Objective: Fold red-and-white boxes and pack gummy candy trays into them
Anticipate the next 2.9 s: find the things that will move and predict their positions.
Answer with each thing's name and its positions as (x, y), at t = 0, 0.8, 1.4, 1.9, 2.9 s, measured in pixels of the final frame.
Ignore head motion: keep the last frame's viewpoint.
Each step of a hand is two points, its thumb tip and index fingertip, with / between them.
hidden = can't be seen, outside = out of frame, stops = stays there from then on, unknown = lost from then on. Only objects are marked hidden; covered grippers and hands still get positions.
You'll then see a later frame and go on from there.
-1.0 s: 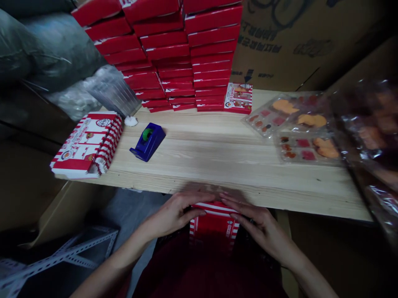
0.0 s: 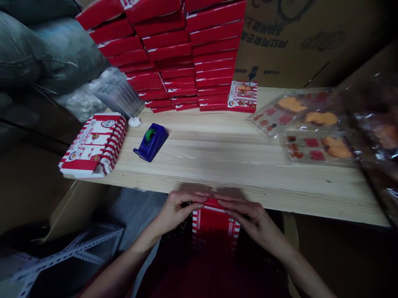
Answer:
red-and-white candy box: (215, 228) (221, 214) (200, 233) (247, 188) (236, 164)
left hand: (204, 205)/(209, 201) (150, 151)/(140, 148) (136, 150)/(137, 153) (142, 161)/(144, 161) (221, 154)/(204, 134)
right hand: (229, 211)/(217, 201) (246, 201)/(238, 192) (231, 208)/(224, 200) (274, 196)/(274, 181) (253, 170)/(239, 152)

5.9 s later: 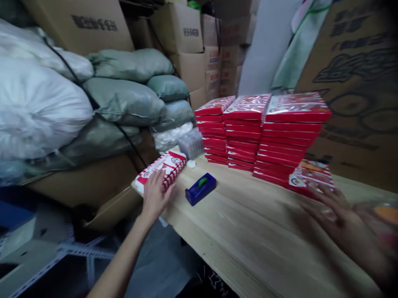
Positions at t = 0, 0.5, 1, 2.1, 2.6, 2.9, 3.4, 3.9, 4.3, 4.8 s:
red-and-white candy box: (161, 168) (161, 169) (189, 181) outside outside outside outside outside outside outside
left hand: (174, 185)/(168, 173) (168, 181)/(163, 179) (186, 212)/(185, 208) (265, 295)/(283, 297) unknown

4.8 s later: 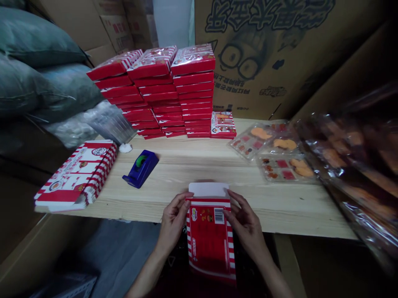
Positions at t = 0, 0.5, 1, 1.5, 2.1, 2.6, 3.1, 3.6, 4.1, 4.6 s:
red-and-white candy box: (210, 233) (210, 233) (209, 239) (209, 241) (212, 246) (214, 248) stops
left hand: (190, 201)/(193, 195) (191, 202)/(195, 198) (193, 199)/(196, 200) (191, 200)/(190, 198) (194, 207)/(200, 196) (198, 216)/(207, 212) (207, 218)/(214, 210) (207, 214)/(215, 211) (208, 214)/(214, 213) (218, 214)/(220, 214)
right hand: (227, 210)/(229, 192) (225, 206)/(224, 199) (225, 201)/(224, 198) (222, 205)/(222, 207) (224, 207)/(219, 201) (229, 215)/(225, 212) (224, 217)/(216, 211) (223, 213)/(216, 210) (228, 215)/(218, 210) (227, 212)/(217, 209)

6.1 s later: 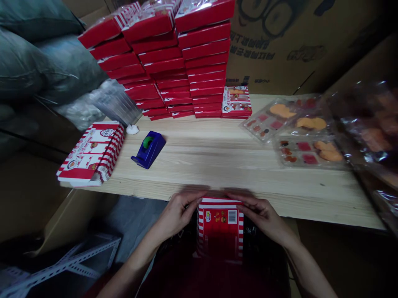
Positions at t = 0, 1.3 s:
left hand: (201, 201)/(210, 192) (201, 194)/(208, 184)

